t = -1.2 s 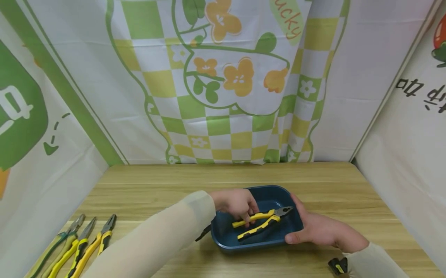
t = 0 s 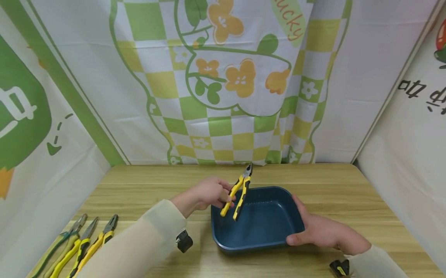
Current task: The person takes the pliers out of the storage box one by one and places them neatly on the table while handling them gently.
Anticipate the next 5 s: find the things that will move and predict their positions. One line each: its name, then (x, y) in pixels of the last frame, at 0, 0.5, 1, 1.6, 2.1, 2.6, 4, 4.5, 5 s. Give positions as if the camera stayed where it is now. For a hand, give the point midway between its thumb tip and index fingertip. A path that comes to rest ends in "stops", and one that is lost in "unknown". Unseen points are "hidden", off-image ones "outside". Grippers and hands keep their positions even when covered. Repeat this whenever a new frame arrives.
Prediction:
yellow and black pliers: (242, 185) (207, 191) (182, 212) (180, 221) (179, 221) (182, 217) (129, 231) stops
left hand: (228, 193) (195, 201) (169, 220) (167, 227) (167, 227) (181, 232) (132, 254) stops

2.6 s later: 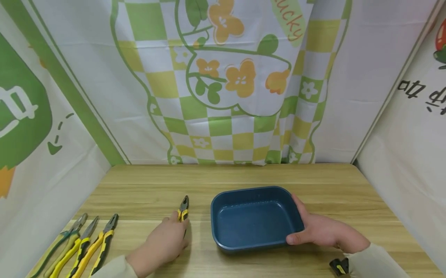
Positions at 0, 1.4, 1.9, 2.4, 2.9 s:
yellow and black pliers: (182, 216) (129, 231) stops
dark blue storage box: (256, 219) (256, 219) (256, 216) (255, 218) (249, 234)
left hand: (182, 231) (132, 253) (131, 253) (131, 254) (137, 248)
right hand: (283, 210) (283, 210) (284, 211) (283, 217) (281, 230)

